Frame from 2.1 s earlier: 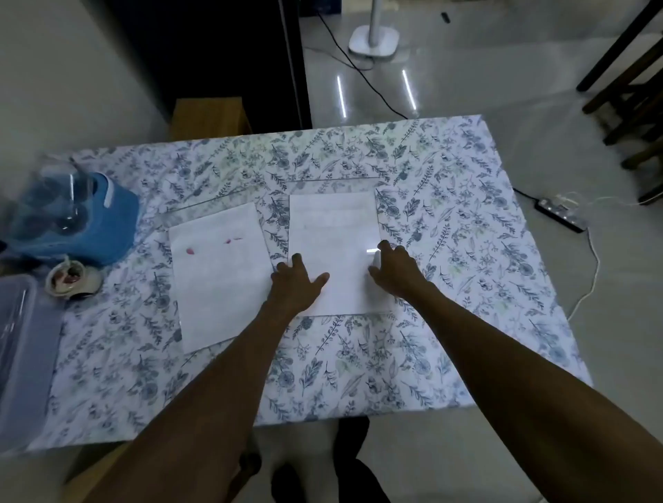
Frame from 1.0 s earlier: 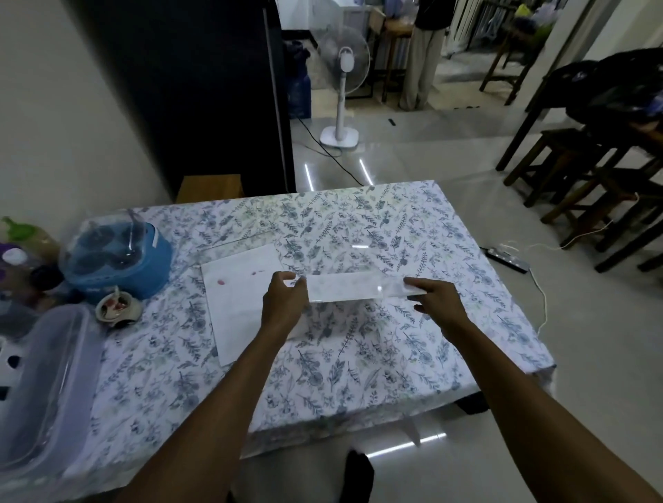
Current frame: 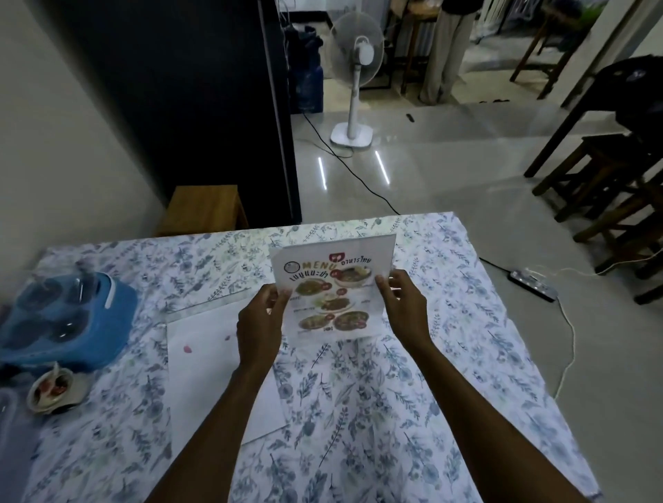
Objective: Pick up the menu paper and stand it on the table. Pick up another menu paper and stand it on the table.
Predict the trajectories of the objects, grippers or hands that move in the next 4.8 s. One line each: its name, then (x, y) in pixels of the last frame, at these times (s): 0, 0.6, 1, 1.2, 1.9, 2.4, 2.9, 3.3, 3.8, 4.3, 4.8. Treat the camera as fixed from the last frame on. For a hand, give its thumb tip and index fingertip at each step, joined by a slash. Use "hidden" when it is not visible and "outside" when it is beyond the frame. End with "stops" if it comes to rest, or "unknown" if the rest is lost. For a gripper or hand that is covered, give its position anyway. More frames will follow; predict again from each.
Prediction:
Chinese food menu in clear stand: (218, 373) (218, 373) (218, 373) (218, 373) (213, 388) (191, 439) (178, 395) (166, 344) (175, 314) (187, 301) (190, 299)
left hand: (288, 289)/(285, 293) (288, 289)/(285, 291) (272, 324)/(255, 322) (239, 369)/(223, 366) (158, 449)/(154, 436) outside/(114, 494) (49, 445)/(80, 440) (25, 330)/(88, 344) (59, 278)/(104, 289) (117, 272)/(108, 289) (135, 280)/(122, 282)
right hand: (381, 276)/(381, 277) (377, 293)/(377, 293) (351, 349)/(363, 340) (303, 386)/(316, 375) (225, 448)/(254, 419) outside/(240, 470) (196, 429)/(230, 401) (183, 319)/(211, 321) (186, 268)/(215, 264) (195, 250)/(222, 250) (199, 249)/(222, 250)

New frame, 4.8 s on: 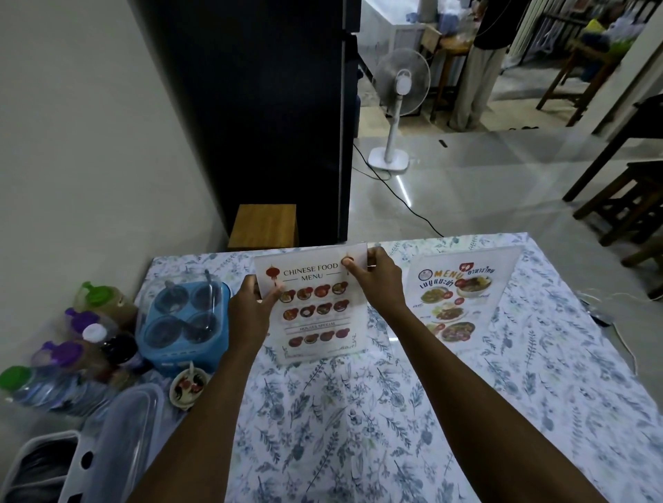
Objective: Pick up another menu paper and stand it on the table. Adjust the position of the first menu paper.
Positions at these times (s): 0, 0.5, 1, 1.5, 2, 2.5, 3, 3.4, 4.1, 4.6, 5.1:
Thai food menu in clear stand: (455, 301) (455, 301) (455, 301) (455, 301) (455, 301) (449, 302) (446, 303) (445, 303) (445, 302) (483, 273) (527, 232)
left hand: (286, 286)/(271, 288) (292, 299)/(262, 283) (301, 320)/(272, 304) (375, 330)/(344, 309) (416, 330)/(390, 313) (427, 324)/(399, 314) (426, 326)/(403, 317) (420, 326)/(394, 316) (420, 329)/(398, 321) (461, 293)/(440, 280) (506, 249)/(482, 242)
right hand: (347, 259)/(362, 261) (347, 264)/(362, 267) (369, 296)/(384, 291) (439, 326)/(451, 321) (498, 328)/(509, 325) (482, 323)/(496, 308) (477, 323)/(479, 310) (474, 323)/(487, 316) (474, 322)/(488, 316) (511, 292)/(520, 286) (555, 252)/(562, 245)

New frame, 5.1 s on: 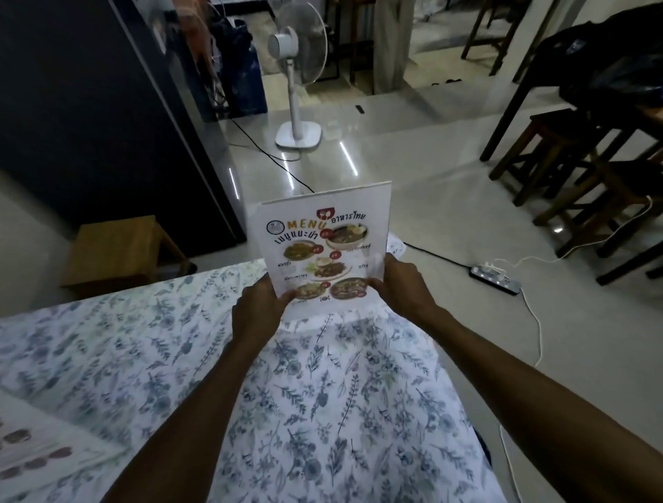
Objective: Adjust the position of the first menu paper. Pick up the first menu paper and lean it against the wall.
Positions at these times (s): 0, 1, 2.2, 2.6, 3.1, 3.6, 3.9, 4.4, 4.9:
Thai food menu in clear stand: (326, 257) (328, 220) stops
Chinese food menu in clear stand: (36, 446) (36, 446) (36, 446) (36, 446) (36, 446) (3, 425) (1, 414) (15, 317) outside
left hand: (298, 286)/(278, 275) (305, 252)/(283, 243) (170, 404)/(144, 378) outside outside outside outside outside outside
right hand: (363, 278)/(378, 265) (367, 241)/(376, 235) (237, 394)/(251, 371) (108, 497)/(129, 459) outside/(99, 461) (63, 451)/(86, 410) (64, 422)/(80, 395) (60, 340)/(76, 325) outside

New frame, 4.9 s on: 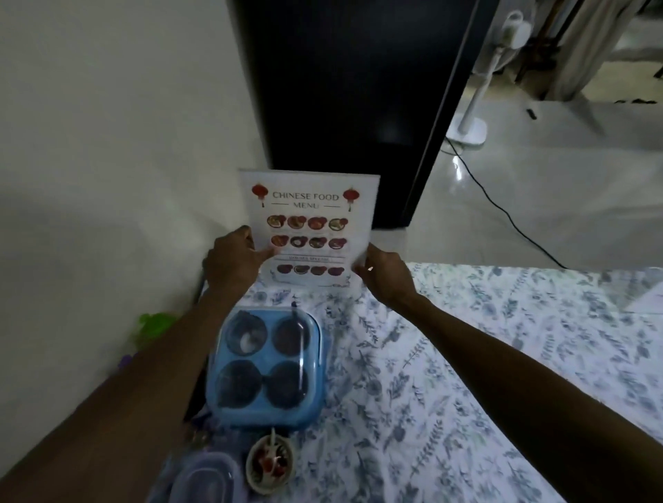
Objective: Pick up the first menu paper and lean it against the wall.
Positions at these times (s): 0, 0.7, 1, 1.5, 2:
Chinese food menu in clear stand: (309, 233) (233, 227) (221, 225) stops
left hand: (280, 246)/(255, 242) (221, 270)/(203, 274) (225, 272)/(209, 269) (220, 266)/(210, 267) (218, 259)/(212, 272)
right hand: (351, 262)/(357, 255) (284, 256)/(289, 240) (272, 259)/(275, 249) (271, 265)/(278, 258) (285, 272)/(296, 260)

